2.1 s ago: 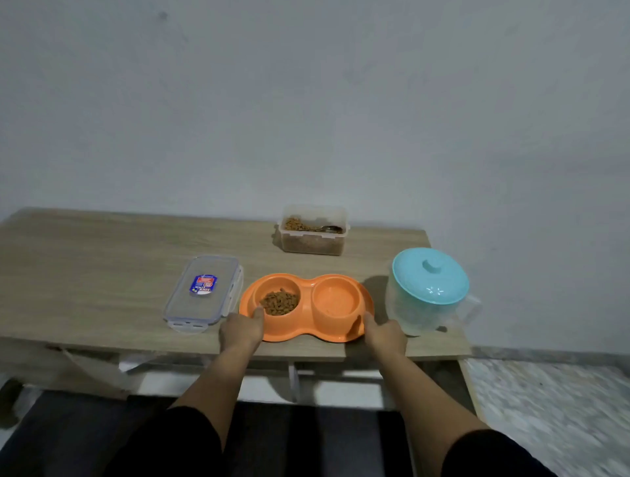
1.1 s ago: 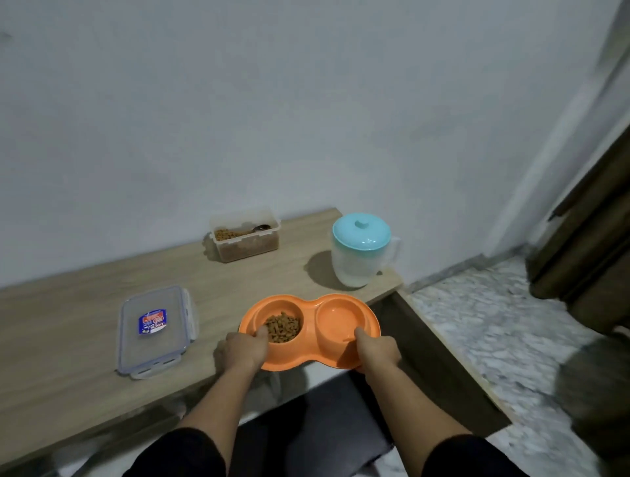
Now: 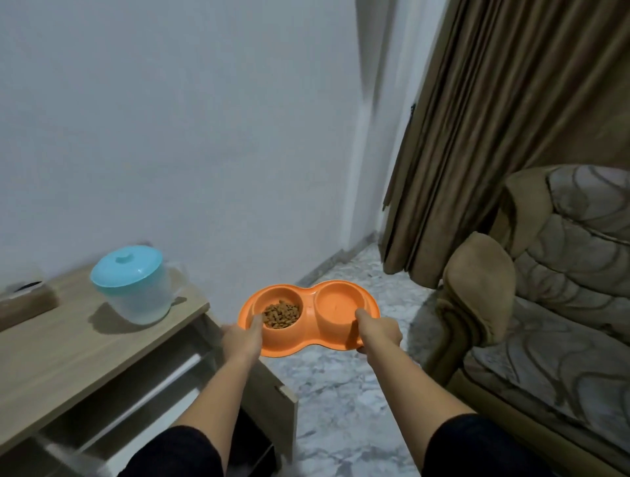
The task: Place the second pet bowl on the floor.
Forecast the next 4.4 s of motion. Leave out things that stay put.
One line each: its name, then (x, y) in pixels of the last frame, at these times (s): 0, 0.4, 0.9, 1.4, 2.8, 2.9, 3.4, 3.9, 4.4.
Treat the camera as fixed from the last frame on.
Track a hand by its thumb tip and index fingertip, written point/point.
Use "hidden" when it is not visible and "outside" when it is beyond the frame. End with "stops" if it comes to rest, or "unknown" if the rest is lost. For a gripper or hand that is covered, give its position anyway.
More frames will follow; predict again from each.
orange double pet bowl: (309, 318) (325, 292) (331, 264) (337, 252) (298, 238) (296, 250) (285, 298) (285, 316) (282, 320)
left hand: (257, 311)/(238, 327) (279, 288)/(263, 300) (294, 268)/(280, 282) (307, 261)/(298, 277) (282, 249)/(273, 263) (281, 260)/(273, 272) (273, 307)/(261, 315) (277, 324)/(267, 331) (274, 330)/(266, 342)
right hand: (354, 309)/(370, 324) (366, 286)/(380, 301) (365, 253)/(375, 264) (363, 237)/(369, 245) (315, 226)/(320, 230) (313, 238)/(317, 241) (300, 289)/(305, 291) (298, 306)/(303, 308) (295, 310)/(300, 312)

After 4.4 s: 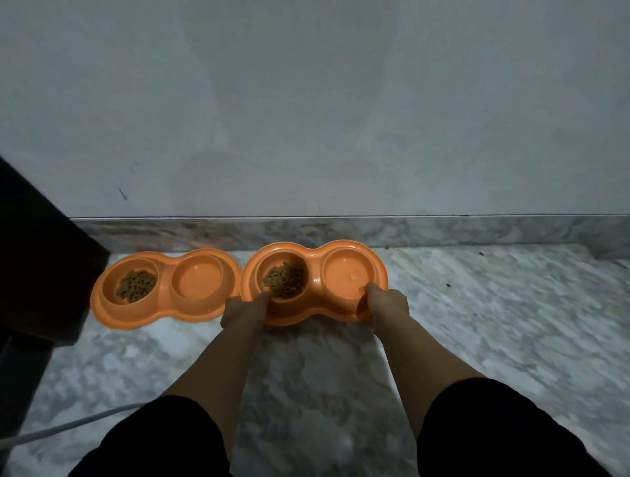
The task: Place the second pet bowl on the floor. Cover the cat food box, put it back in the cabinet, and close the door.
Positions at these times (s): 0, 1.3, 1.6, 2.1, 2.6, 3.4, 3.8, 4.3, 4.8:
left hand: (272, 289)/(244, 299) (253, 251)/(246, 271) (212, 114)/(218, 161) unknown
right hand: (365, 283)/(375, 295) (368, 251)/(382, 255) (418, 134)/(432, 158) unknown

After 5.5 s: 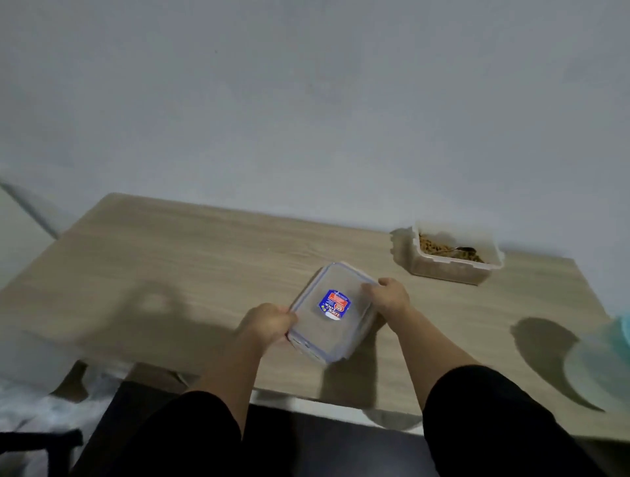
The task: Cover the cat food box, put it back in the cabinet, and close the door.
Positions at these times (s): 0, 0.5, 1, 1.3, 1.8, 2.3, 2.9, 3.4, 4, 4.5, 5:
clear plastic lid with blue label: (333, 311) (432, 258) (462, 237) (456, 241) (453, 242) (454, 241) (453, 243) (453, 242) (471, 255) (492, 306) (513, 426)
clear plastic cat food box: (454, 257) (454, 257) (454, 257) (454, 257) (454, 257) (454, 257) (454, 257) (449, 258) (470, 279) (487, 341) (503, 473)
left hand: (298, 318)/(295, 325) (386, 254)/(389, 252) (427, 230)/(407, 221) (426, 226)/(412, 224) (420, 228)/(409, 228) (424, 226)/(422, 205) (449, 214)/(433, 217) (428, 225)/(421, 233) (430, 249)/(445, 254) (440, 293)/(448, 297) (442, 411)/(444, 405)
right hand: (363, 284)/(376, 281) (478, 265)/(488, 270) (504, 245)/(516, 259) (495, 250)/(503, 258) (495, 251)/(487, 259) (469, 247)/(492, 232) (456, 267)/(490, 233) (464, 269)/(493, 236) (509, 263)/(498, 265) (577, 329)/(542, 323) outside/(580, 449)

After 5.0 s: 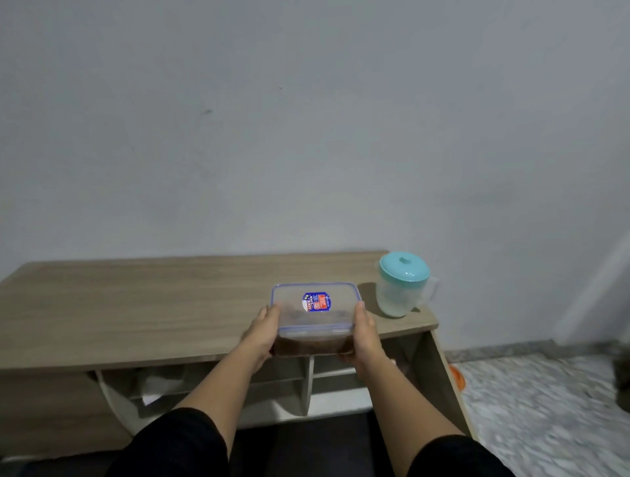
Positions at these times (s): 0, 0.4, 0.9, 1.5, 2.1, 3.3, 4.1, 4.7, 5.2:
clear plastic lid with blue label: (316, 306) (345, 340) (370, 374) (361, 345) (355, 338) (360, 352) (360, 352) (360, 352) hidden
clear plastic cat food box: (315, 329) (345, 365) (369, 396) (360, 362) (354, 353) (359, 359) (359, 359) (359, 359) hidden
light wooden cabinet door: (438, 384) (438, 384) (438, 384) (438, 384) (438, 384) (438, 384) (438, 419) (401, 408) (372, 378)
left hand: (276, 302)/(283, 308) (307, 332)/(307, 339) (343, 373)/(347, 376) (356, 379)/(339, 361) (341, 370)/(331, 371) (334, 372)/(322, 338) (328, 364)/(315, 336) (298, 342)/(321, 324) (301, 344)/(322, 324)
right hand: (356, 298)/(348, 308) (389, 336)/(377, 340) (402, 377)/(400, 381) (366, 373)/(384, 351) (370, 370)/(375, 362) (418, 392)/(442, 365) (452, 422)/(463, 411) (399, 407)/(399, 411) (336, 364)/(333, 367)

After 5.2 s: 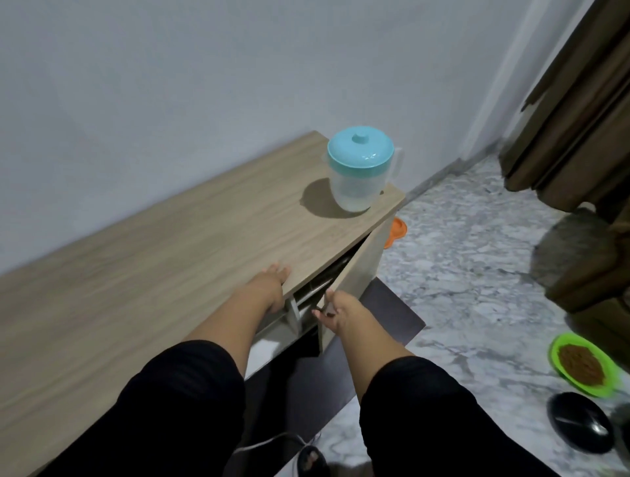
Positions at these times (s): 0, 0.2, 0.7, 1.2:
light wooden cabinet door: (354, 280) (350, 272) (347, 267) (349, 264)
right hand: (323, 296)/(319, 298) (321, 286)/(319, 285) (324, 265)/(311, 274) (326, 259)/(303, 272)

